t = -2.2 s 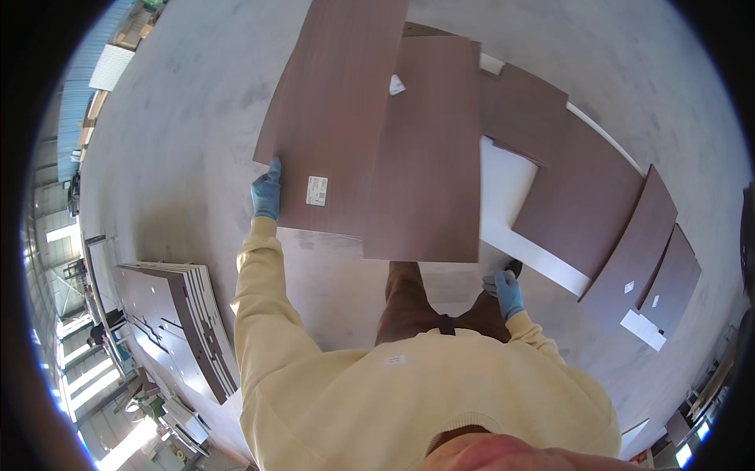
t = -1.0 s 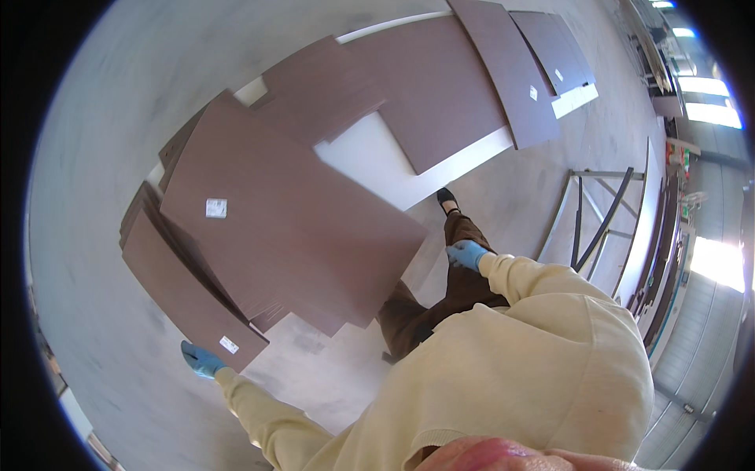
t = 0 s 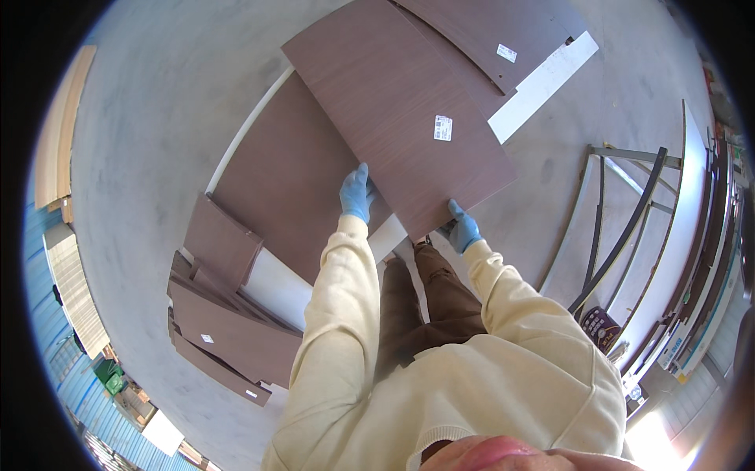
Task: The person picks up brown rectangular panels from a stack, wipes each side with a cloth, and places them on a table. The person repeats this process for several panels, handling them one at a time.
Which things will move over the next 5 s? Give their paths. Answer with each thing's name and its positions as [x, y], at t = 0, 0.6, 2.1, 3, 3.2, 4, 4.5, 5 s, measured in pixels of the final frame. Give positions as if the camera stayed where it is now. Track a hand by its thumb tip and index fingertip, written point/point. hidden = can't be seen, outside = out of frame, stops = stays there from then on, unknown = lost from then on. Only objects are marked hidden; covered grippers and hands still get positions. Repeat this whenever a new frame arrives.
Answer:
wide brown panel with label: [395, 112] [414, 110] [245, 294] [258, 333] [235, 341] stops
long narrow plain brown panel: hidden [395, 88] [395, 88] [395, 88] [395, 88] [395, 88] [395, 100] [406, 105]
left hand: [364, 167]/[364, 170] [392, 161]/[392, 155] [269, 337]/[262, 322] [264, 384]/[266, 383] [235, 374]/[233, 372] [343, 273]/[314, 279] [341, 85]/[315, 69] [361, 48]/[332, 45]
right hand: [452, 201]/[444, 203] [496, 187]/[484, 193] [327, 251]/[333, 253] [322, 289]/[331, 283] [341, 223]/[337, 206] [398, 216]/[395, 191] [472, 144]/[475, 147] [475, 147]/[478, 150]

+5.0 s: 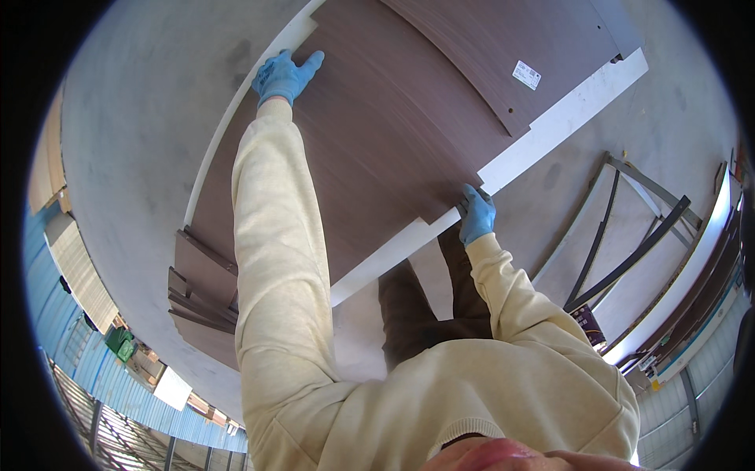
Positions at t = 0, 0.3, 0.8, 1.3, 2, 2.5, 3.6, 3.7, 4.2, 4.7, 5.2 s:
long narrow plain brown panel: [383, 130] [402, 153] [422, 206] [330, 332] [356, 422] [326, 425] [261, 377] [255, 380] [317, 419] [443, 441] [573, 420]
left hand: [321, 56]/[285, 51] [338, 67]/[307, 67] [326, 79]/[291, 80] [286, 352]/[296, 311] [363, 435]/[355, 421] [326, 437]/[320, 423] [279, 390]/[284, 374] [277, 393]/[283, 376] [333, 427]/[333, 413] [458, 443]/[453, 438] [581, 404]/[580, 404]
right hand: [466, 185]/[471, 184] [490, 207]/[489, 204] [527, 263]/[517, 239] [513, 262]/[471, 227] [328, 404]/[321, 390] [324, 391]/[332, 377] [294, 362]/[293, 351] [278, 369]/[281, 355] [299, 397]/[306, 381] [400, 420]/[399, 410] [492, 426]/[491, 414]

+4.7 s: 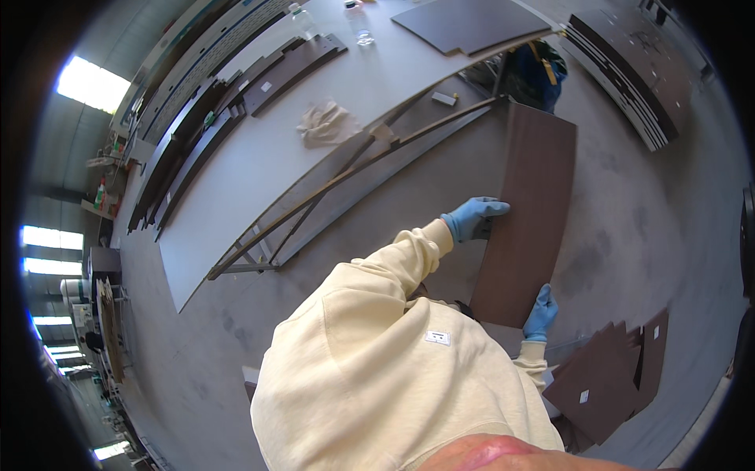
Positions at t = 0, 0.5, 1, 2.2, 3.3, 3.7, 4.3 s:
long narrow plain brown panel: [528, 214] [317, 94] [276, 79] [281, 74] stops
left hand: [506, 206]/[511, 207] [306, 107]/[308, 104] [278, 94]/[277, 92] [316, 83]/[313, 92] [472, 210]/[479, 188] [517, 305]/[528, 295] [461, 382]/[466, 377]
right hand: [546, 286]/[533, 297] [451, 160]/[449, 165] [425, 179]/[425, 189] [410, 203]/[405, 218] [415, 369]/[402, 364] [391, 369]/[381, 361] [363, 386]/[358, 373]

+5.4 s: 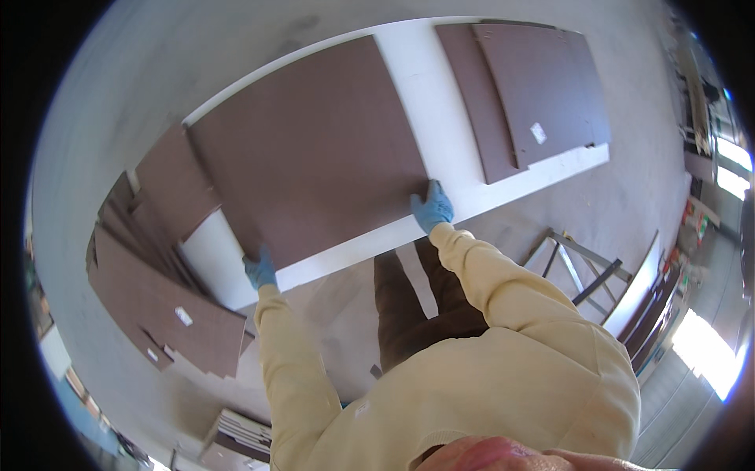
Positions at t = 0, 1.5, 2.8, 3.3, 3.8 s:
large square brown panel: [309, 151] [327, 329] [575, 340] [556, 312] [560, 309]
beige cloth: [509, 420] [509, 420] [509, 420] [512, 419] [557, 385]
left hand: [264, 244]/[245, 252] [406, 412]/[416, 397] [621, 291]/[613, 279] [614, 277]/[612, 259] [602, 294]/[590, 285]
right hand: [414, 194]/[432, 179] [400, 172]/[407, 164] [539, 381]/[531, 371] [519, 404]/[518, 416] [552, 382]/[558, 383]

